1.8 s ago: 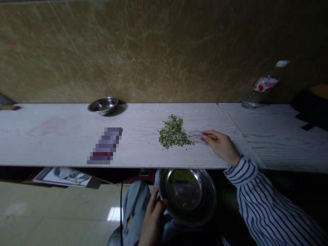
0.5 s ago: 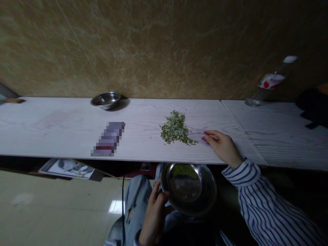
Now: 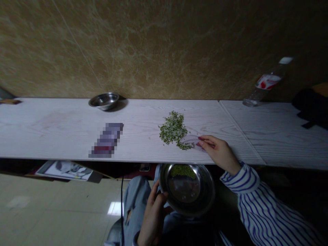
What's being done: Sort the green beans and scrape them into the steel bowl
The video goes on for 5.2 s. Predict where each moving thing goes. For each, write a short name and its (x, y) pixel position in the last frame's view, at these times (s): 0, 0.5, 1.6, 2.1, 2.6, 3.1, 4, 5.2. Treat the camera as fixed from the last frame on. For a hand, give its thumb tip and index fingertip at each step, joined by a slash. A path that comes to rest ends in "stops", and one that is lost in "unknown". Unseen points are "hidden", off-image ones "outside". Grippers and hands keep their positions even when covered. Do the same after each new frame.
clear plastic protractor scraper: (192, 141) (200, 145) (201, 150) (193, 148) (191, 148) (187, 151) (189, 150) (189, 135)
right hand: (197, 141)/(197, 139) (206, 145)/(205, 143) (207, 150)/(206, 148) (201, 148)/(198, 146) (200, 149)/(197, 146) (195, 151)/(192, 147) (197, 150)/(195, 147) (194, 134)/(192, 133)

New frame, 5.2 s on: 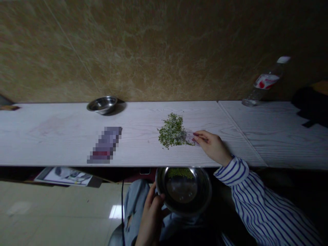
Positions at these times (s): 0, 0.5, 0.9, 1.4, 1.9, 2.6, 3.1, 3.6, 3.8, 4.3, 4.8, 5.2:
large steel bowl: (183, 190) (183, 190) (183, 190) (183, 190) (182, 190) (182, 190) (182, 190) (182, 189) (182, 190) (178, 187) (177, 187) (175, 186)
clear plastic protractor scraper: (188, 137) (191, 143) (190, 146) (189, 145) (186, 146) (185, 148) (193, 149) (192, 149) (191, 149) (183, 149) (186, 149) (184, 146)
right hand: (193, 137)/(191, 135) (198, 143)/(196, 141) (198, 145)/(196, 143) (197, 145)/(194, 142) (195, 146)/(191, 143) (193, 149)/(190, 145) (200, 149)/(199, 146) (200, 149)/(198, 146) (198, 148)/(197, 146) (190, 149)/(187, 146) (193, 150)/(191, 147) (191, 147)/(188, 144)

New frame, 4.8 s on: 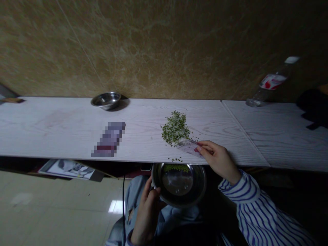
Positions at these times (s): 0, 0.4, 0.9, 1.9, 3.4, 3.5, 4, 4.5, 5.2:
large steel bowl: (179, 183) (177, 183) (177, 183) (178, 183) (173, 181) (173, 182) (172, 181) (171, 181) (170, 181)
clear plastic protractor scraper: (190, 147) (188, 144) (184, 143) (187, 145) (173, 155) (174, 158) (178, 147) (184, 144) (176, 135)
left hand: (159, 184)/(156, 171) (158, 185)/(155, 172) (157, 185)/(154, 173) (159, 185)/(156, 172) (155, 185)/(151, 171) (154, 185)/(151, 171) (153, 185)/(150, 172) (151, 185)/(148, 172) (150, 185)/(147, 173)
right hand: (196, 147)/(194, 145) (194, 144)/(191, 141) (191, 144)/(188, 141) (194, 145)/(191, 142) (181, 154)/(177, 151) (182, 156)/(179, 153) (185, 148)/(182, 144) (189, 144)/(187, 141) (183, 136)/(179, 133)

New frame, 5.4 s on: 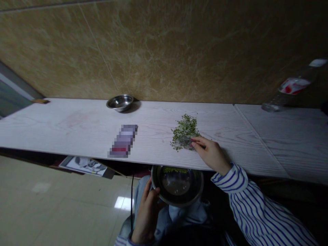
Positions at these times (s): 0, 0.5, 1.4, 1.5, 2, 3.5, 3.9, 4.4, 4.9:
clear plastic protractor scraper: (185, 142) (182, 146) (191, 147) (190, 145) (186, 154) (187, 153) (186, 154) (185, 154) (184, 155)
right hand: (193, 143)/(189, 139) (191, 146)/(187, 143) (198, 147)/(195, 144) (197, 147)/(194, 144) (195, 154)/(191, 150) (196, 154)/(193, 150) (193, 153)/(192, 150) (192, 153)/(191, 150) (190, 155)/(190, 153)

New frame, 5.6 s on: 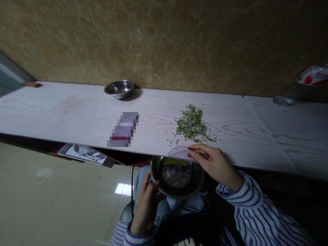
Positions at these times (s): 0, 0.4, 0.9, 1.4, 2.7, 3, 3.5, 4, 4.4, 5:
clear plastic protractor scraper: (180, 153) (187, 150) (190, 148) (190, 148) (194, 144) (185, 145) (187, 141) (189, 138) (189, 137) (191, 135)
right hand: (191, 152)/(187, 148) (196, 150)/(194, 147) (198, 149)/(196, 146) (200, 148)/(198, 144) (202, 145)/(200, 141) (195, 146)/(192, 143) (195, 143)/(192, 139) (195, 140)/(193, 137) (196, 139)/(194, 136) (197, 137)/(195, 134)

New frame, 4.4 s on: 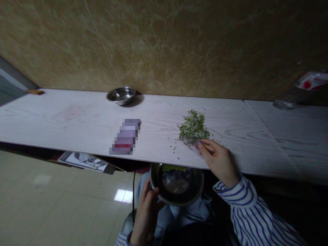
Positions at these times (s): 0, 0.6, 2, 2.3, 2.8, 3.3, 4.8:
large steel bowl: (177, 182) (176, 182) (166, 182) (168, 183) (173, 188) (180, 193) (194, 190)
clear plastic protractor scraper: (192, 143) (193, 141) (179, 139) (175, 145) (172, 150) (179, 156) (224, 139)
left hand: (157, 185)/(154, 172) (157, 185)/(153, 173) (146, 186)/(145, 173) (147, 187)/(145, 173) (150, 193)/(148, 177) (156, 200)/(154, 181) (174, 192)/(169, 179)
right hand: (198, 145)/(197, 142) (200, 144)/(198, 140) (187, 140)/(183, 137) (184, 143)/(180, 141) (180, 148)/(177, 147) (189, 154)/(185, 153) (234, 142)/(230, 138)

